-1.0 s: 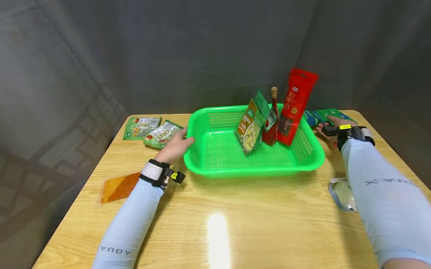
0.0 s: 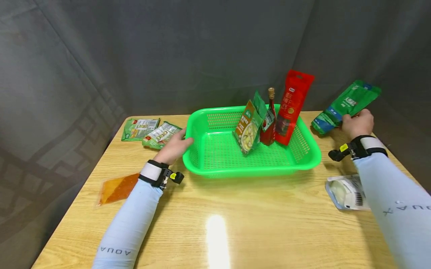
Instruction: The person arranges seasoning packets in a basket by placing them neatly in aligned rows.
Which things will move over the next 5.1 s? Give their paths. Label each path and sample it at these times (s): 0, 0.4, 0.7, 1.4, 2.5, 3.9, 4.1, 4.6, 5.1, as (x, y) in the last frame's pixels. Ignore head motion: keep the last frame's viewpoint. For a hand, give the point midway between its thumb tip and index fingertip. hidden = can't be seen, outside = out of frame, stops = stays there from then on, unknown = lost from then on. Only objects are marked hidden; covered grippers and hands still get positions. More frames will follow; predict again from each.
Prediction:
green and blue salt pouch: (345, 105) (338, 106) (324, 105) (326, 102) (370, 88) (314, 114) (295, 115) (250, 107) (233, 104)
right hand: (355, 115) (347, 114) (330, 113) (323, 118) (358, 103) (293, 131) (276, 130) (242, 122) (231, 124)

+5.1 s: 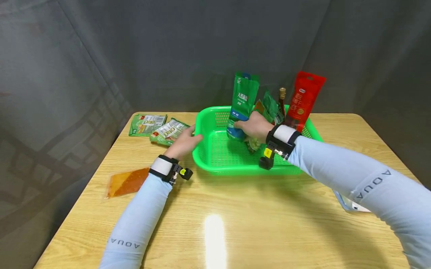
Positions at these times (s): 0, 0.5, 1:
green and blue salt pouch: (243, 103) (237, 113) (238, 118)

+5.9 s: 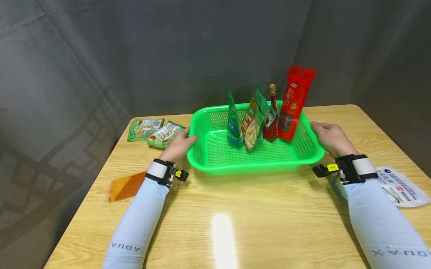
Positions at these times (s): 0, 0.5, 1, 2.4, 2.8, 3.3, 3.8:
small light green seasoning packet: (166, 134) (166, 134) (170, 134) (168, 131) (164, 125) (175, 113) (201, 118)
left hand: (197, 130) (191, 128) (164, 135) (158, 127) (151, 119) (162, 104) (191, 105)

